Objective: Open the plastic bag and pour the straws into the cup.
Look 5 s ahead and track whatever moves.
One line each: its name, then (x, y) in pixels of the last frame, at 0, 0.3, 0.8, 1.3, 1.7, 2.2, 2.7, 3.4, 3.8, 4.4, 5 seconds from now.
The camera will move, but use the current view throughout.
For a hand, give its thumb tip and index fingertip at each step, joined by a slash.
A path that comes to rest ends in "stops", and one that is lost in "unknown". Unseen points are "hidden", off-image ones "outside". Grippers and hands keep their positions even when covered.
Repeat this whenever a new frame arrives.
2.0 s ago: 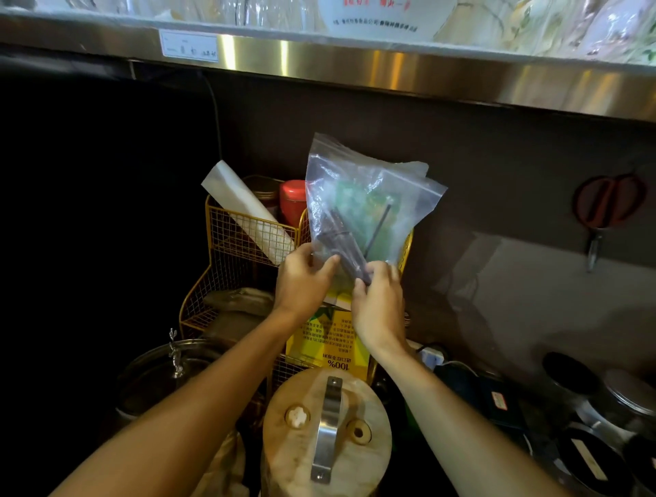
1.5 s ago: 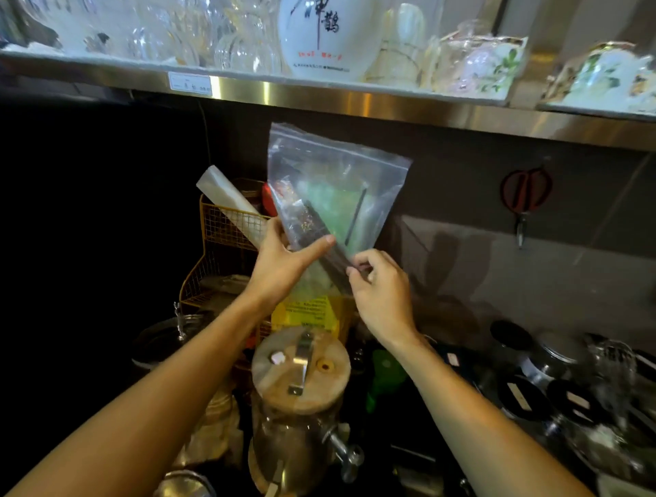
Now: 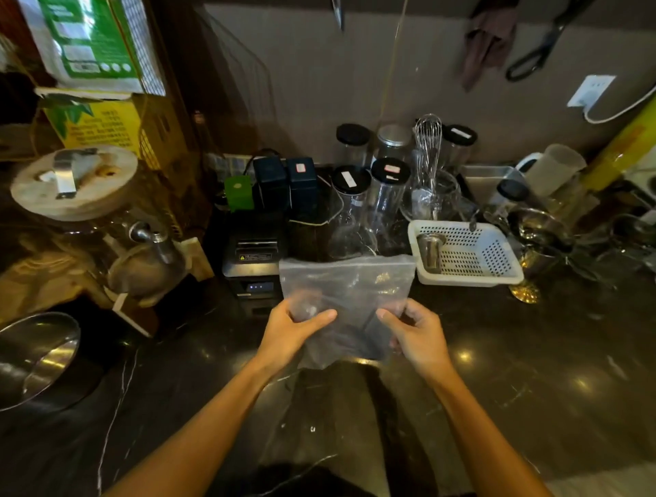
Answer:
clear zip plastic bag: (346, 307) (347, 341) (365, 342) (395, 346) (396, 349) (404, 345) (405, 323) (412, 334) (406, 331) (403, 321) (435, 296)
bunch of wrapped brown straws: (348, 333) (346, 353) (358, 359) (378, 354) (380, 354) (391, 355) (399, 339) (409, 338) (406, 321) (405, 322) (443, 302)
left hand: (330, 319)/(324, 302) (333, 332)/(329, 333) (344, 304)/(348, 297) (382, 315)/(393, 306) (387, 315)/(396, 309) (388, 316)/(393, 321) (379, 310)/(379, 314) (401, 302)/(401, 283) (380, 278)/(385, 286) (400, 286)/(405, 292) (440, 256)/(448, 256)
right hand: (380, 315)/(381, 320) (385, 332)/(386, 338) (399, 329)/(404, 323) (391, 301)/(385, 317) (389, 304)/(393, 321) (392, 311)/(398, 331) (421, 320)/(428, 332) (434, 313)/(437, 333) (459, 318)/(458, 345) (453, 335)/(446, 340) (450, 313)/(436, 311)

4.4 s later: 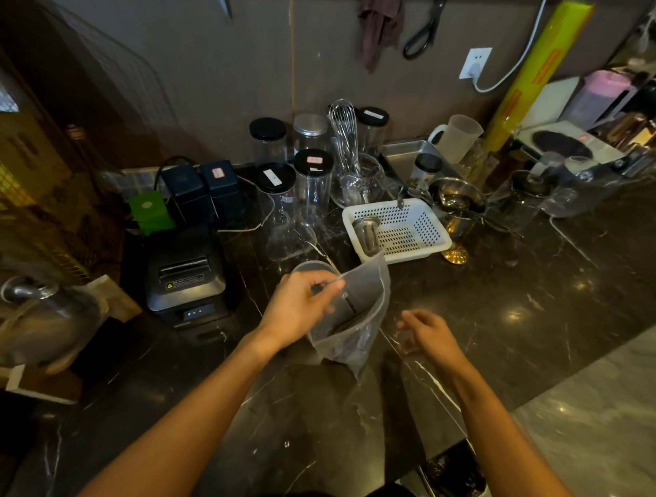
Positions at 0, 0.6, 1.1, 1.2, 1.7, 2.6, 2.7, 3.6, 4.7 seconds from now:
clear zip plastic bag: (352, 316) (377, 282) (366, 234) (363, 232) (347, 216) (327, 210) (323, 210) (322, 201) (317, 188)
bunch of wrapped brown straws: (354, 316) (386, 286) (390, 245) (389, 237) (380, 208) (345, 215) (342, 214) (336, 232) (326, 251)
left hand: (342, 281)/(348, 286) (373, 245)/(380, 243) (317, 223)/(326, 222) (306, 234)/(314, 230) (291, 248)/(297, 239) (270, 261)/(279, 254) (267, 261)/(276, 255) (275, 266)/(283, 259) (263, 258)/(270, 249)
right hand: (401, 313)/(395, 320) (395, 292)/(382, 293) (412, 251)/(404, 252) (411, 237)/(406, 237) (411, 190)/(403, 191) (381, 162)/(374, 168) (378, 162)/(371, 167) (370, 143)/(364, 143) (369, 127)/(363, 136)

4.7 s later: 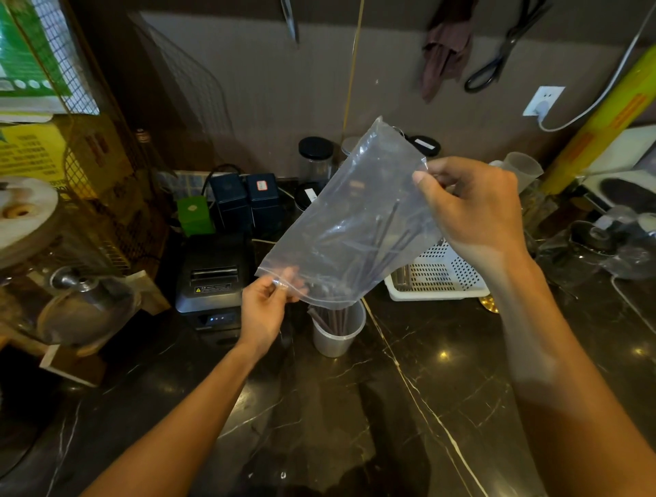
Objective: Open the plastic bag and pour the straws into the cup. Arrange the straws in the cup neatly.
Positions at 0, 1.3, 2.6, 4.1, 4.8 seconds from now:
clear zip plastic bag: (354, 220) (336, 204) (363, 167) (473, 358) (462, 360)
bunch of wrapped brown straws: (354, 287) (335, 303) stops
left hand: (289, 280)/(298, 272) (294, 286)/(297, 280) (289, 240)/(298, 239) (433, 346)/(425, 330) (429, 355)/(413, 334)
right hand: (418, 169)/(409, 176) (414, 169)/(409, 171) (469, 139)/(462, 142) (548, 394)/(540, 395) (497, 356)/(516, 351)

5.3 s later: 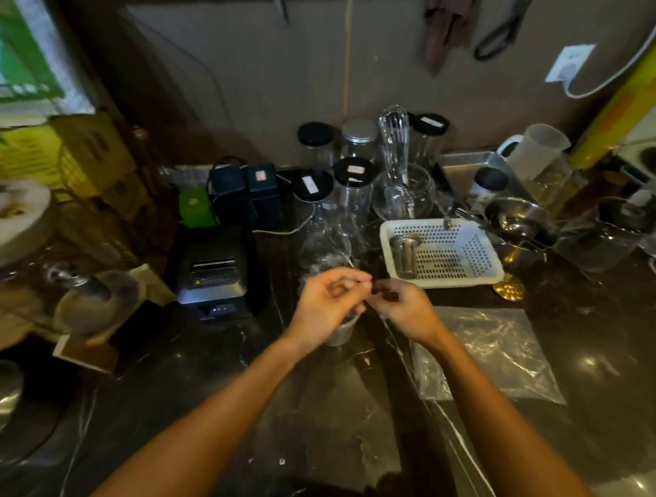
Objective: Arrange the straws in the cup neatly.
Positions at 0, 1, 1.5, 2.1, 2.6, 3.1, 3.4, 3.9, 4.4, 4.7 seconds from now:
bunch of wrapped brown straws: (330, 282) (326, 295) (325, 290) (328, 293) (324, 286) (308, 295) stops
single wrapped brown straw: hidden hidden hidden hidden hidden (321, 230) (327, 212) (330, 222) (332, 229) (340, 233)
single wrapped brown straw: hidden hidden hidden hidden hidden (359, 223) (344, 244) (372, 224) (369, 234) (375, 232)
left hand: (358, 286)/(362, 283) (318, 284)/(318, 280) (327, 283)/(313, 252) (327, 277)/(325, 269) (317, 255)/(319, 250) (306, 212)/(309, 206) (316, 226)/(314, 209) (334, 271)/(335, 249) (338, 288)/(346, 278) (338, 285)/(346, 283)
right hand: (365, 297)/(368, 286) (331, 282)/(334, 274) (337, 286)/(336, 268) (339, 276)/(342, 270) (349, 258)/(349, 259) (385, 210)/(385, 210) (350, 246)/(350, 242) (334, 288)/(334, 286) (347, 285)/(351, 279) (354, 263)/(344, 263)

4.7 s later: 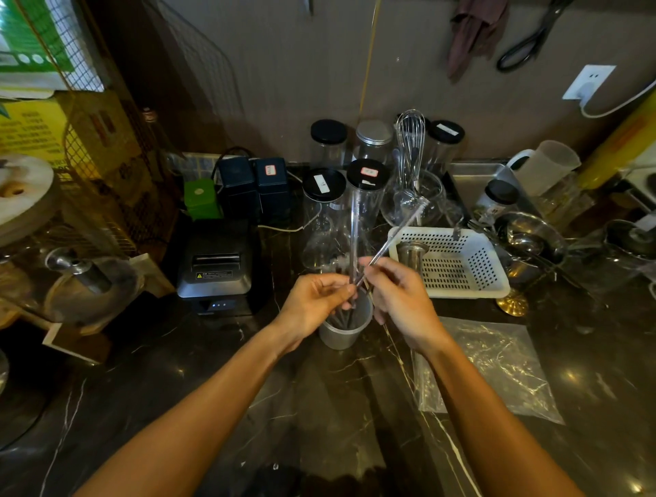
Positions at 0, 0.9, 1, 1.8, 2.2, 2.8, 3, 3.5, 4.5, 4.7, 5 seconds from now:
bunch of wrapped brown straws: (343, 313) (335, 294) (334, 293) (342, 282) (343, 278) (333, 287) stops
left hand: (349, 291)/(357, 289) (322, 311)/(305, 292) (322, 306)/(315, 292) (339, 288)/(338, 262) (342, 276)/(346, 255) (331, 298)/(320, 273) (332, 290)/(327, 286) (318, 287)/(323, 277) (323, 286)/(320, 288) (325, 289)/(321, 288) (322, 295)/(318, 290)
right hand: (368, 270)/(358, 268) (342, 291)/(342, 292) (347, 288)/(348, 288) (350, 284)/(346, 278) (350, 272)/(342, 264) (349, 289)/(350, 281) (350, 277)/(355, 284) (356, 273)/(351, 273) (350, 281)/(359, 290) (339, 287)/(353, 292) (345, 290)/(360, 297)

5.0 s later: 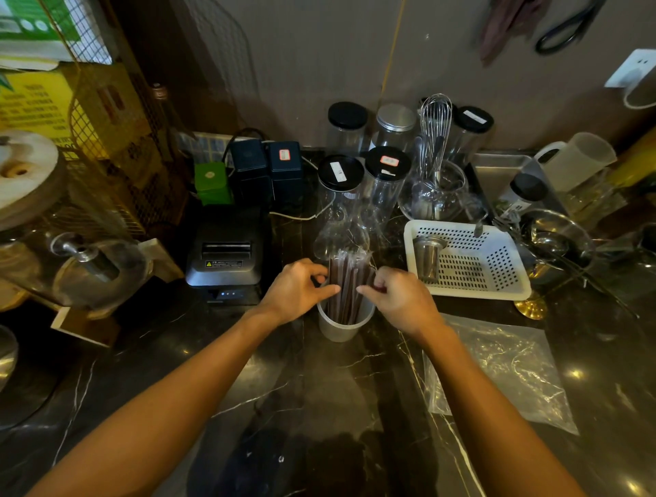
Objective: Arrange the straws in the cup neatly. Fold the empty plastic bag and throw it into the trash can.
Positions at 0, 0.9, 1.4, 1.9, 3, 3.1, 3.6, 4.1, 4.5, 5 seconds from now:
bunch of wrapped brown straws: (347, 287) (349, 286) (350, 283) (354, 250) (361, 238) stops
translucent plastic cup: (344, 317) (344, 317) (345, 316) (352, 280) (357, 269) stops
left hand: (334, 290)/(330, 284) (331, 289)/(332, 287) (322, 287)/(334, 283) (329, 258)/(330, 248) (337, 245)/(336, 236) (337, 245)/(338, 235) (335, 246)/(335, 236) (348, 242)/(342, 237) (440, 325)/(421, 315) (455, 370)/(441, 372)
right hand: (359, 286)/(375, 294) (360, 289)/(362, 293) (372, 293)/(376, 308) (378, 256)/(381, 270) (384, 250)/(384, 259) (384, 249)/(384, 260) (384, 248)/(381, 265) (396, 253)/(394, 266) (452, 331)/(466, 319) (466, 421)/(473, 376)

